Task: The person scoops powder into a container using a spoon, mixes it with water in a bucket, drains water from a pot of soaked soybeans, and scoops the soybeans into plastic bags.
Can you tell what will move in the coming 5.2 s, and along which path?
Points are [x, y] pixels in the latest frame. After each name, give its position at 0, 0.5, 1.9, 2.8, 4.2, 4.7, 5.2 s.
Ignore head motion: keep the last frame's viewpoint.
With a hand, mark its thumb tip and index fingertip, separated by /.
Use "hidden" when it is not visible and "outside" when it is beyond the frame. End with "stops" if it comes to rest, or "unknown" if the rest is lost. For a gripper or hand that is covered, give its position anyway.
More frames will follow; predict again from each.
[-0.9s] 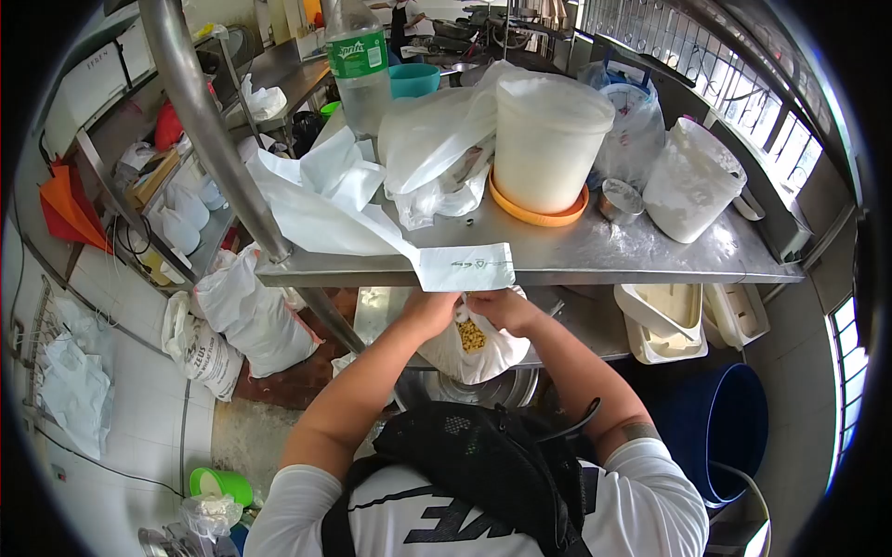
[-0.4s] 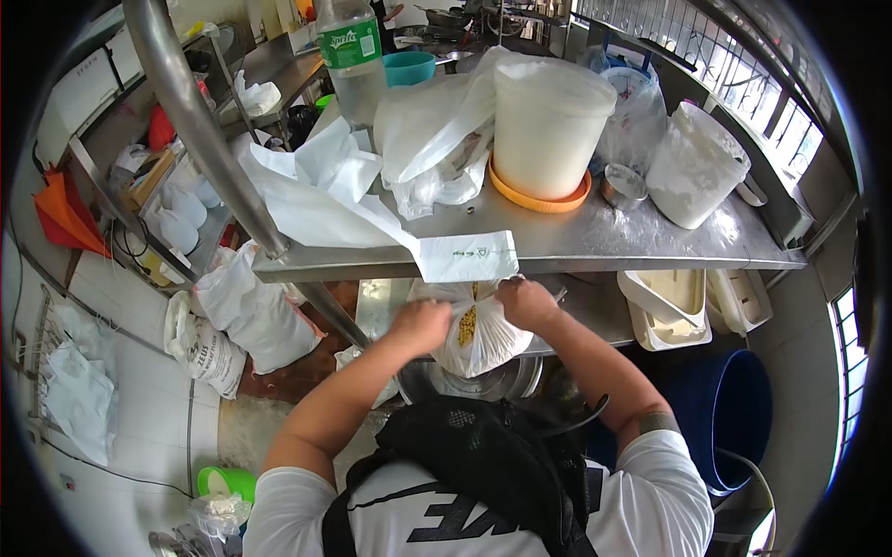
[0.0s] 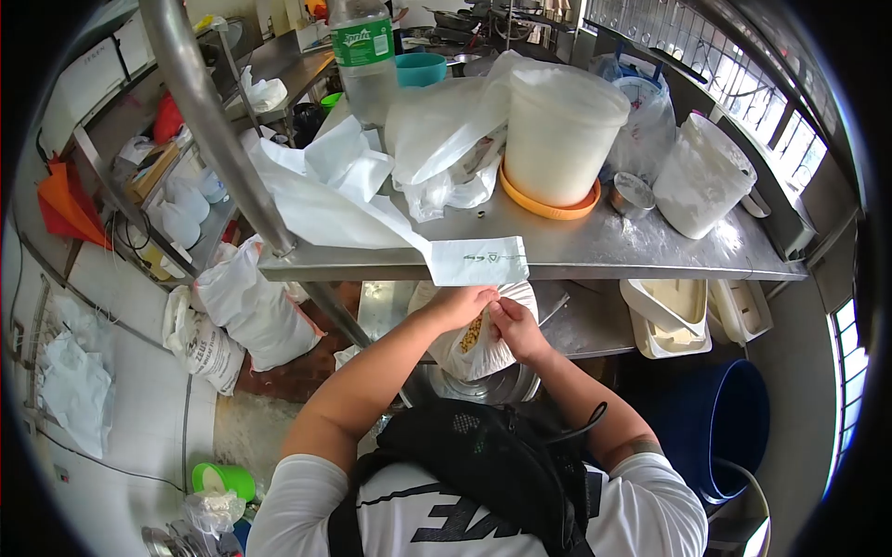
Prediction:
white plastic bag of soybeans: [477, 341] [480, 342] [476, 309] [476, 309] [476, 309] [476, 309] [470, 317]
white plastic carrier bag: [334, 192] [334, 192] [329, 241] [290, 464] [354, 410] [345, 406] [304, 393]
left hand: [495, 293]/[494, 293] [478, 303]/[485, 298] [352, 339]/[350, 329] [231, 457]/[232, 449] [260, 419]/[264, 418] [299, 422]/[286, 405] [257, 410]/[262, 415]
right hand: [491, 306]/[486, 316] [492, 312]/[488, 317] [432, 350]/[433, 329] [291, 480]/[297, 479] [434, 381]/[430, 369] [372, 394]/[368, 383] [471, 309]/[469, 290]

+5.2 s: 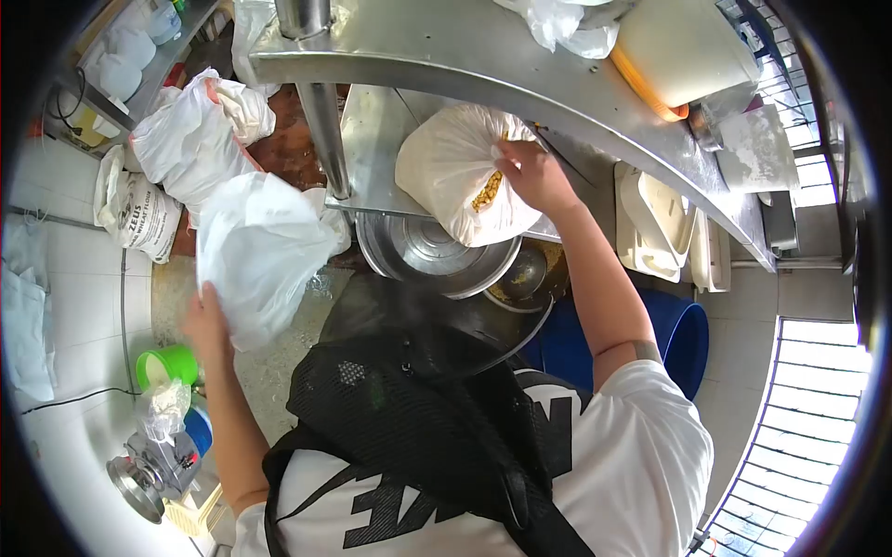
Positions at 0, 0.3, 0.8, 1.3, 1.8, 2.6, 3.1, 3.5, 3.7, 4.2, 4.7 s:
white plastic bag of soybeans: [471, 173] [469, 175] [522, 178] [562, 212] [476, 213] [466, 209] [455, 159] [478, 167] [434, 128] hidden hidden
white plastic carrier bag: [262, 253] [307, 266] [421, 204] [456, 178] [412, 149] [404, 168] [432, 208] [514, 199] [478, 182] [517, 182] [505, 180]
left hand: [207, 286]/[212, 291] [282, 290]/[281, 284] [415, 206]/[411, 188] [435, 140]/[424, 143] [483, 159]/[478, 138] [440, 248]/[431, 238] [442, 252]/[446, 261] [493, 123]/[504, 140] [462, 137]/[452, 136] [491, 105]/[492, 107] [451, 100]/[459, 95]
right hand: [501, 165]/[500, 144] [483, 165]/[493, 144] [594, 148]/[597, 134] [617, 169]/[623, 155] [481, 177]/[490, 159] [484, 149]/[486, 142] [534, 58]/[533, 55] [534, 60]/[532, 56] [471, 119]/[468, 122] [529, 114]/[524, 103] [530, 185]/[532, 169]

